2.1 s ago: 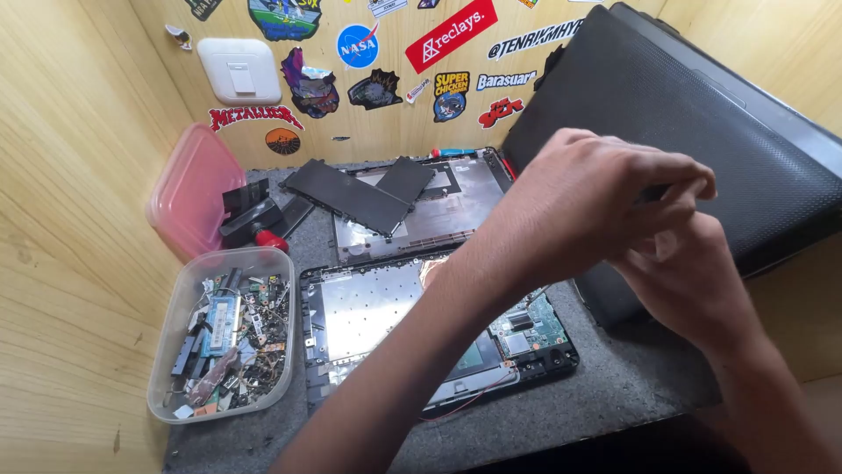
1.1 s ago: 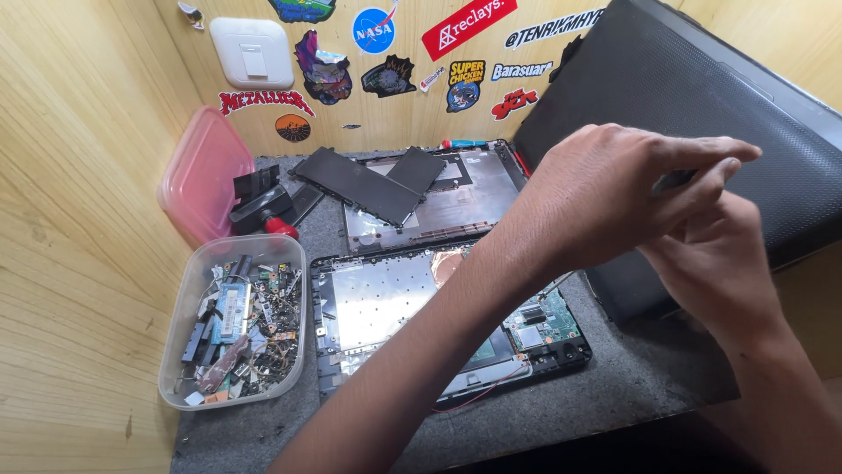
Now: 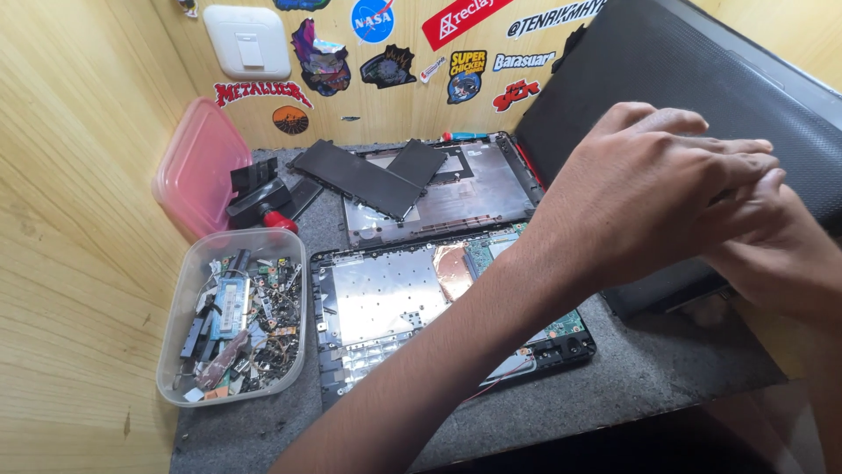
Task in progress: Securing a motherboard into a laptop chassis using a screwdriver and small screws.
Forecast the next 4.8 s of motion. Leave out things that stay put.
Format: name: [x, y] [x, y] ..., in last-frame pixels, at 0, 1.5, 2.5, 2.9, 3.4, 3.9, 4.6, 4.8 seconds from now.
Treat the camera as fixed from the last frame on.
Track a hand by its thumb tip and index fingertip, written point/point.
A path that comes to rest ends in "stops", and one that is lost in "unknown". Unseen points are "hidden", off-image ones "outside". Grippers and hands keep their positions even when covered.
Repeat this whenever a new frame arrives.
long black-handled screwdriver: hidden [641, 226] [644, 213] [645, 208] [648, 205] [647, 209] [631, 221] [622, 231]
left hand: [769, 196]/[764, 192] [763, 170]/[752, 176] [764, 183]/[750, 190] [721, 152]/[714, 166] [714, 149]/[714, 156] [732, 153]/[721, 160] [731, 154]/[740, 161] [732, 150]/[744, 156]
right hand: [655, 221]/[659, 197] [644, 235]/[636, 204] unknown

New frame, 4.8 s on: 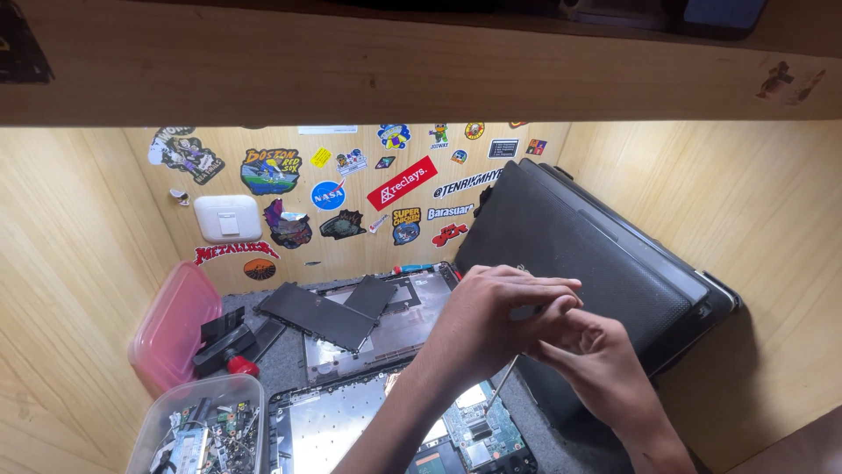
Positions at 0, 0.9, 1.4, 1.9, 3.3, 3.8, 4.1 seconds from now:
long black-handled screwdriver: [516, 358] [517, 343] [519, 345] [596, 348] [587, 350] [599, 358] [588, 380]
left hand: [564, 299]/[576, 301] [564, 302]/[574, 295] [567, 306]/[576, 293] [512, 345]/[522, 336] [459, 370]/[463, 371] [472, 368]/[463, 375] [464, 364]/[465, 363]
right hand: [523, 343]/[514, 324] [511, 345]/[509, 319] [525, 354]/[514, 342] [592, 337]/[606, 333] [595, 334]/[603, 343] [614, 346]/[626, 348] [606, 367]/[616, 370]

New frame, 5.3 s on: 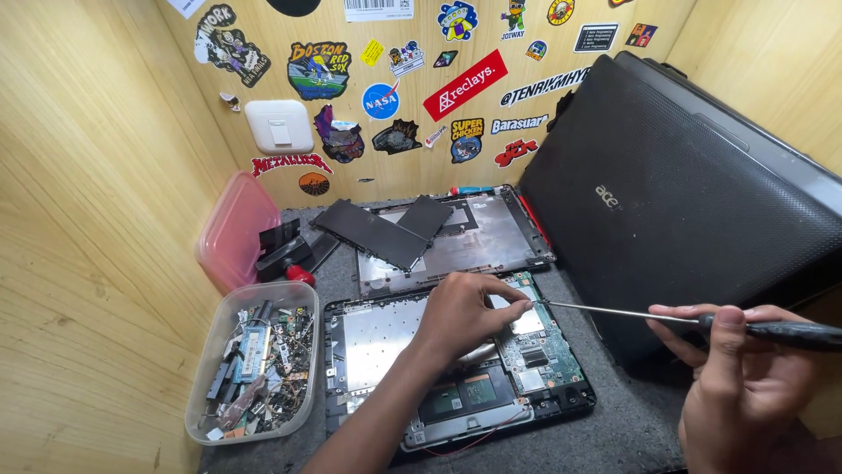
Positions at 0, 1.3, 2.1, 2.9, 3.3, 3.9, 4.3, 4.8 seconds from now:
long black-handled screwdriver: [697, 321] [701, 325] [701, 281] [648, 267] [647, 270] [644, 265] [643, 264] [602, 254]
small screw: hidden [540, 304] [568, 319] [548, 317] [548, 323] [548, 321] [548, 321] [547, 330]
left hand: [529, 304]/[526, 303] [530, 312]/[529, 311] [524, 307]/[527, 275] [538, 343]/[537, 314] [537, 343]/[537, 315] [537, 343]/[537, 315] [538, 342]/[538, 314] [581, 239]/[595, 199]
right hand: [731, 307]/[746, 314] [745, 313]/[759, 316] [733, 240]/[737, 249] [640, 244]/[655, 254] [639, 245]/[653, 257] [637, 243]/[651, 247] [635, 242]/[650, 246] [596, 249]/[587, 245]

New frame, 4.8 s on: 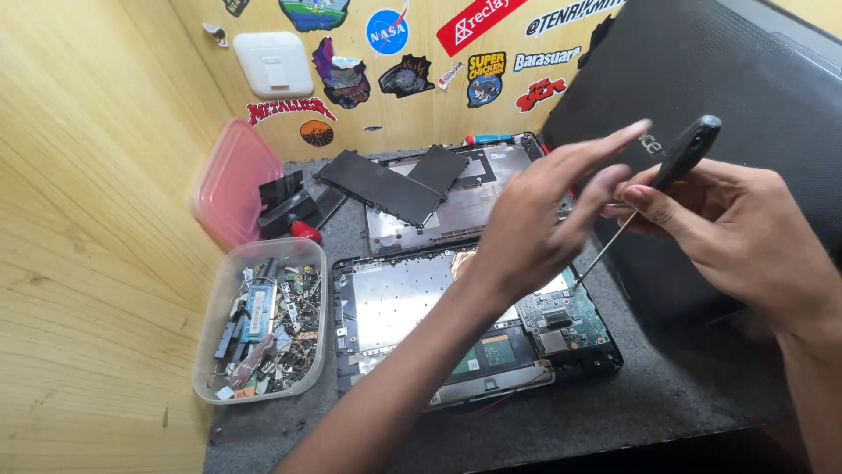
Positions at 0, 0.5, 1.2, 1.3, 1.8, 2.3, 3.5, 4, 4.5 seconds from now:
long black-handled screwdriver: [641, 207] [638, 194] [633, 214] [632, 218] [622, 212] [628, 199] [628, 224] [618, 197] [622, 202]
left hand: [620, 189]/[640, 140] [712, 127]/[727, 102] [733, 140]/[742, 127] [731, 148]/[744, 131] [714, 137]/[733, 115] [704, 131]/[721, 115] [720, 151]/[749, 135] [681, 126]/[716, 123] [685, 128]/[725, 121]
right hand: [635, 200]/[624, 197] [659, 184]/[629, 174] [648, 212]/[646, 194] [647, 212]/[659, 198] [635, 193]/[666, 184] [637, 187]/[640, 150] [648, 197]/[667, 189] [640, 190]/[663, 162] [649, 176]/[627, 156]

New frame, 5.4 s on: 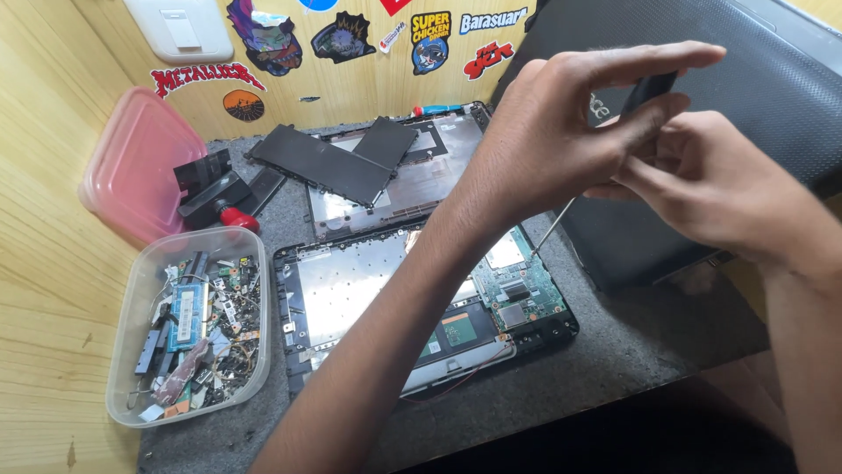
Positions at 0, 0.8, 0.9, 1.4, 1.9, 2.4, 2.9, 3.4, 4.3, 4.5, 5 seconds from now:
long black-handled screwdriver: [603, 167] [554, 162] [546, 164] [613, 149] [613, 152] [602, 162] [600, 164] [594, 179] [581, 192] stops
small screw: hidden hidden hidden hidden hidden [472, 243] [473, 241] [432, 206] [432, 212] [433, 218] [439, 215]
left hand: [671, 101]/[716, 50] [624, 34]/[655, 8] [613, 31]/[624, 22] [522, 95]/[542, 91] [470, 237]/[466, 224] [468, 245]/[468, 248] [469, 244]/[472, 240] [428, 211]/[433, 211] [424, 210]/[434, 220] stops
right hand: [594, 154]/[602, 177] [543, 147]/[536, 157] [536, 147]/[524, 161] [618, 116]/[605, 128] [640, 121]/[620, 134] [612, 133]/[600, 149] [605, 137]/[592, 153] [623, 158]/[609, 168] [594, 172]/[573, 186] stops

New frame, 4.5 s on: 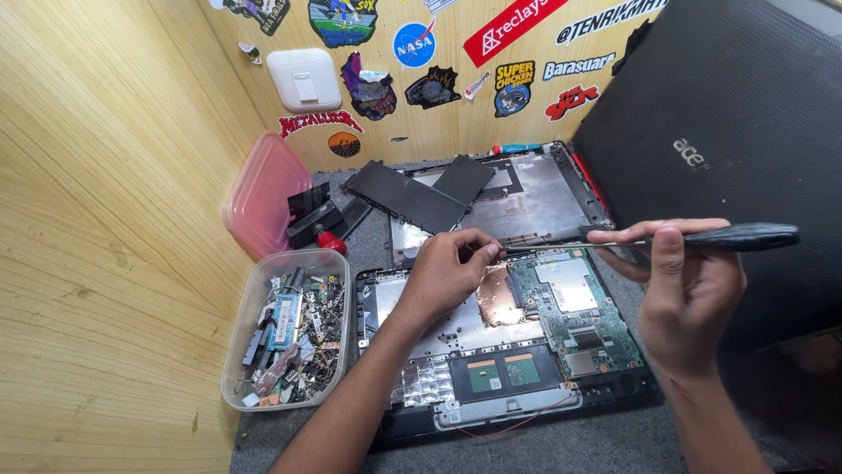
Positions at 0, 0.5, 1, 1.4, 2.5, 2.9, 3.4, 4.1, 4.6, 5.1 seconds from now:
long black-handled screwdriver: [651, 244] [656, 245] [690, 232] [653, 228] [597, 223] [588, 220] [592, 234] [573, 223] [587, 236] [588, 240]
small screw: [504, 253] [509, 252] [545, 290] [528, 298] [513, 306] hidden hidden hidden hidden hidden
left hand: [495, 247]/[503, 256] [498, 248]/[506, 253] [522, 280]/[521, 275] [528, 282]/[517, 280] [568, 187]/[565, 118] [670, 154]/[708, 131] [688, 183]/[707, 184] [652, 158]/[681, 154] [664, 182]/[696, 189] [686, 190]/[716, 198]
right hand: [666, 225]/[653, 234] [671, 226]/[657, 235] [704, 203]/[691, 220] [644, 206]/[642, 222] [565, 212]/[587, 203] [599, 213]/[611, 203] [581, 217]/[595, 172] [591, 210]/[588, 178] [568, 227]/[591, 173] [609, 214]/[624, 181]

